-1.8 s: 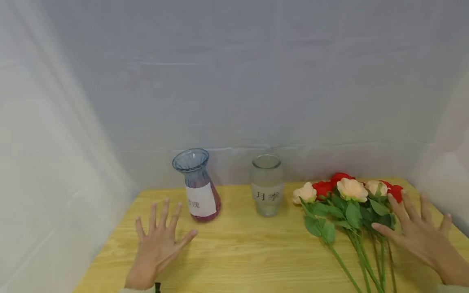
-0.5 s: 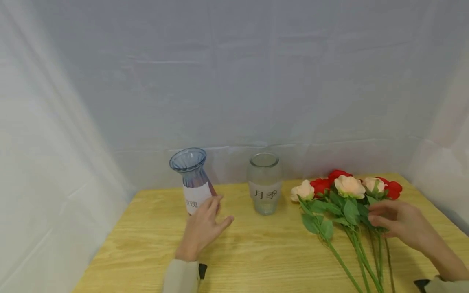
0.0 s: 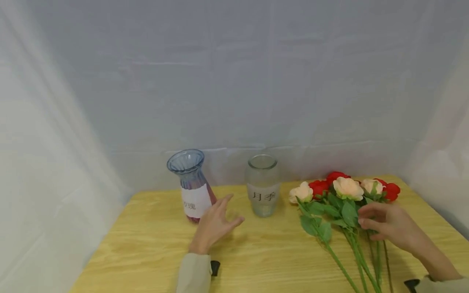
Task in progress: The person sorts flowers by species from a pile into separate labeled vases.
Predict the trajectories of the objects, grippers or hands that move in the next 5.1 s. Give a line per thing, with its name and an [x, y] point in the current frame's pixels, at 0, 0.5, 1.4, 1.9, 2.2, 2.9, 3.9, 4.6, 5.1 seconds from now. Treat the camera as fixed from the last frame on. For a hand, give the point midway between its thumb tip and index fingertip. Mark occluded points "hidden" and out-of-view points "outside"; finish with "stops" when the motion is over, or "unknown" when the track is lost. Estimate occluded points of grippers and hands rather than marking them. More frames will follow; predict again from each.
left hand: [231, 203] [239, 202] [247, 203] stops
right hand: [348, 214] [344, 215] [338, 222] [334, 226] [331, 232] [326, 241] [324, 254] [324, 252] [326, 246]

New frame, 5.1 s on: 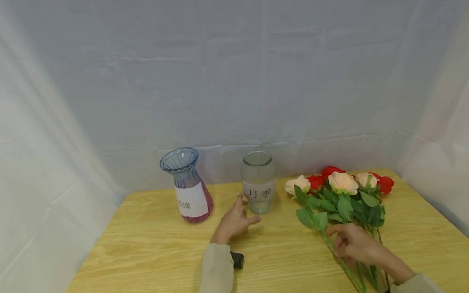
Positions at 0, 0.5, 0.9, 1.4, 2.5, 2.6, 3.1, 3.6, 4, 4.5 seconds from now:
peach rose with leafy stem: [315, 221] [320, 213] [326, 206] [331, 201] [343, 194] [343, 193] [349, 190] [351, 188] [352, 185] [350, 179]
right hand: [323, 242] [323, 237] [322, 233] [322, 226] [326, 214] [326, 213] [328, 208] [330, 202] [330, 196] [328, 186]

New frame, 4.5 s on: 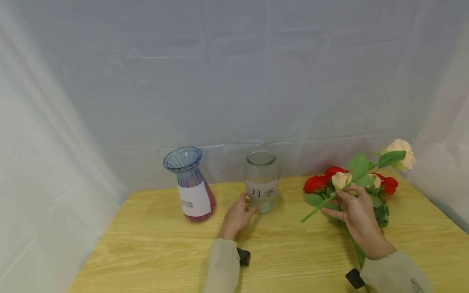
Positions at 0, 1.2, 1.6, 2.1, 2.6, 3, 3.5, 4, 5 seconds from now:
peach rose with leafy stem: [355, 179] [353, 164] [350, 162] [344, 158] [344, 153] [342, 150] [337, 146] [327, 143] [307, 138]
right hand: [332, 187] [323, 168] [323, 165] [317, 160] [318, 154] [315, 151] [307, 149] [304, 147] [286, 148]

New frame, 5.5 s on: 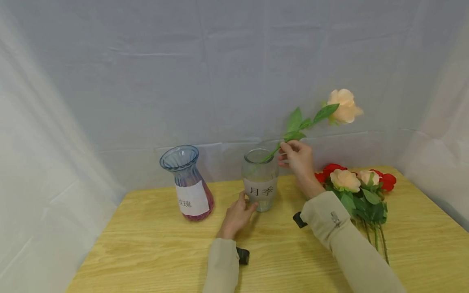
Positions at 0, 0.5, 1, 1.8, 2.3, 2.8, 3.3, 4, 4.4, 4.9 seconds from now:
peach rose with leafy stem: [293, 134] [283, 135] [273, 141] [269, 144] stops
right hand: [273, 146] [267, 148] [269, 154] [267, 148] [280, 156] [295, 165] [308, 172] [325, 182] [335, 189] [342, 197]

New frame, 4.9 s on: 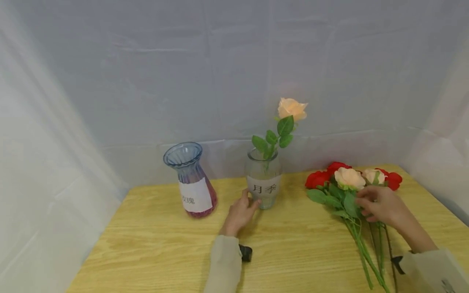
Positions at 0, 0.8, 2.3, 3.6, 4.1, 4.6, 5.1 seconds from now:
peach rose with leafy stem: [353, 208] [353, 208] [353, 208] [353, 207] [357, 195] [360, 191] [366, 183]
right hand: [346, 196] [351, 213] [344, 237] [346, 230] [347, 221] [347, 213] [350, 205]

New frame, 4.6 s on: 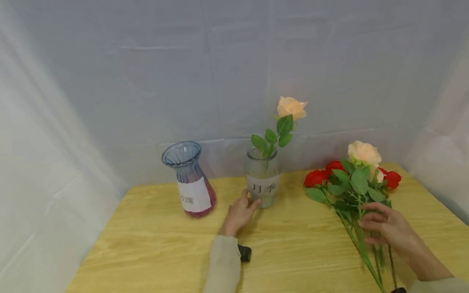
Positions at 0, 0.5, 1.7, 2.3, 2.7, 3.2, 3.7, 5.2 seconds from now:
peach rose with leafy stem: [360, 190] [366, 182] [371, 171] [365, 169] [365, 165] [366, 160] [356, 153] [322, 135]
right hand: [346, 212] [350, 204] [351, 184] [344, 179] [343, 175] [343, 167] [332, 157] [299, 139]

